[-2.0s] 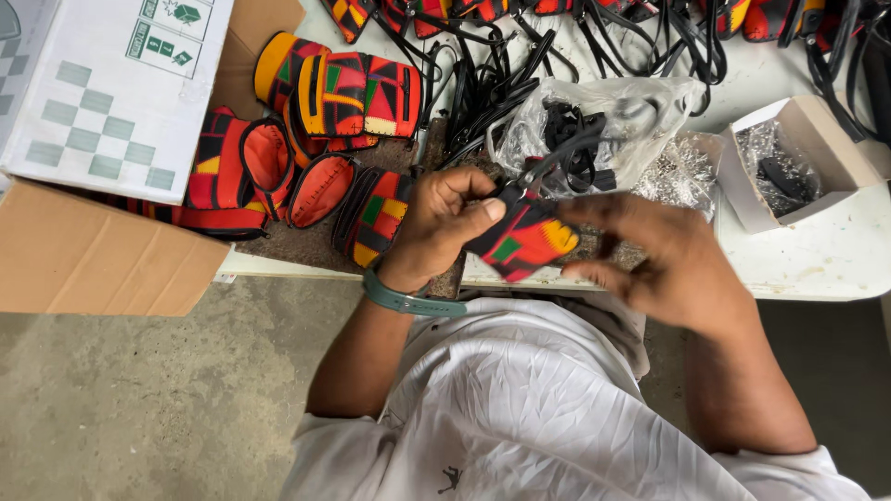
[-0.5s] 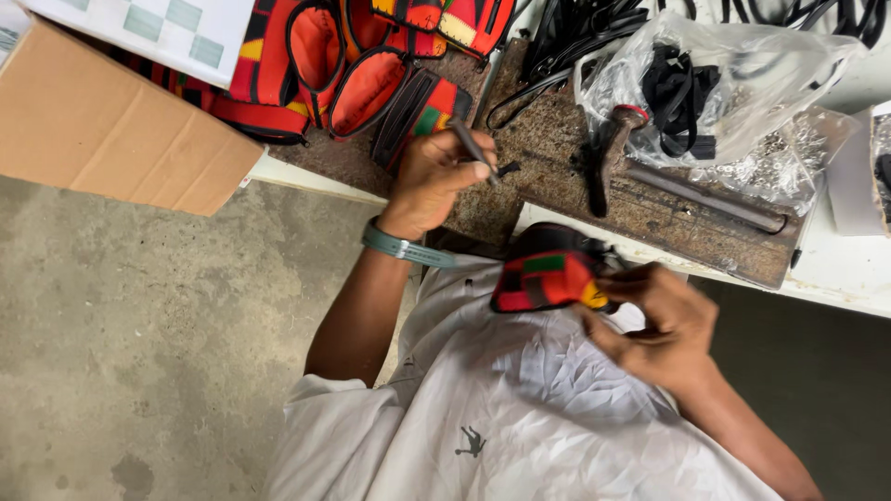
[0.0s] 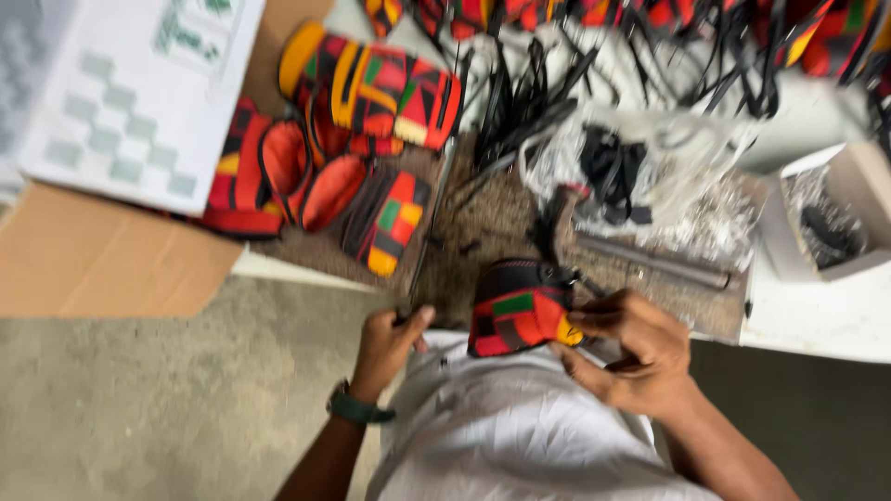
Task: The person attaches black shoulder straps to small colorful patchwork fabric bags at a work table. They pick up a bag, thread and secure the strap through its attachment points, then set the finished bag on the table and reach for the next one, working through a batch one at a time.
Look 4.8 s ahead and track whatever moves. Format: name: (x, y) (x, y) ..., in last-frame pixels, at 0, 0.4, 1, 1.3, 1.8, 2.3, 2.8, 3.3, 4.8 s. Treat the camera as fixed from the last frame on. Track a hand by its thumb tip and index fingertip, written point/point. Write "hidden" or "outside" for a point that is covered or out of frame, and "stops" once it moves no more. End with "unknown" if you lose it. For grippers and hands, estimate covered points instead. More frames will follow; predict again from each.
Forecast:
patchwork pouch with black strap: (521, 309) (489, 316) (470, 367) (467, 373) (465, 342) (474, 346) (477, 345) (478, 340) (464, 336)
metal punch rod: (404, 315) (407, 309) (384, 323) (365, 307) (440, 311) (455, 320) (466, 323) (469, 315) (439, 294)
metal hammer: (620, 250) (620, 250) (620, 250) (620, 250) (620, 250) (620, 250) (634, 205) (694, 161) (574, 248)
left hand: (429, 311)/(420, 340) (431, 298)/(425, 321) (386, 322)/(384, 293) (371, 309)/(366, 289) (453, 318)/(451, 304) (466, 326)/(466, 313) (468, 330)/(470, 315) (472, 325)/(468, 311) (454, 304)/(451, 295)
right hand: (561, 345)/(574, 319) (524, 347)/(532, 321) (506, 409)/(506, 393) (500, 403)/(499, 395) (500, 363)/(488, 348) (579, 287)/(595, 272) (606, 254)/(643, 225) (675, 181)/(692, 164) (564, 265)/(574, 219)

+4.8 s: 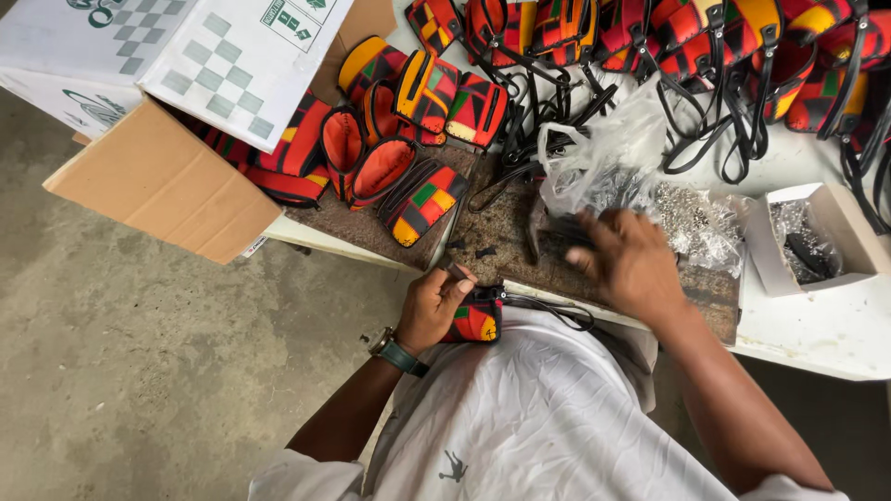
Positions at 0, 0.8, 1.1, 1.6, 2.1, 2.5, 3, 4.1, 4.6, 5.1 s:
patchwork pouch with black strap: (475, 316) (473, 321) (469, 327) (468, 327) (458, 310) (481, 306) (480, 313) (476, 309) (473, 309) (488, 295)
metal punch rod: (457, 274) (455, 296) (457, 294) (447, 300) (375, 298) (469, 284) (476, 289) (470, 285) (453, 291) (454, 279)
metal hammer: (585, 244) (580, 245) (580, 245) (580, 245) (580, 245) (580, 245) (575, 252) (781, 111) (565, 249) (578, 252)
left hand: (470, 284)/(467, 278) (478, 305)/(481, 297) (470, 305)/(475, 296) (461, 313)/(464, 303) (385, 310)/(389, 304) (481, 295)/(481, 285) (479, 302)/(479, 289) (477, 294)/(478, 284) (471, 295)/(471, 282) (471, 279)/(466, 269)
right hand: (574, 257)/(587, 218) (503, 349)/(504, 311) (490, 363)/(502, 323) (481, 363)/(491, 327) (480, 347)/(482, 328) (490, 346)/(485, 329) (555, 265)/(575, 251) (681, 160)/(690, 151) (561, 268)/(565, 250) (526, 320)/(517, 290)

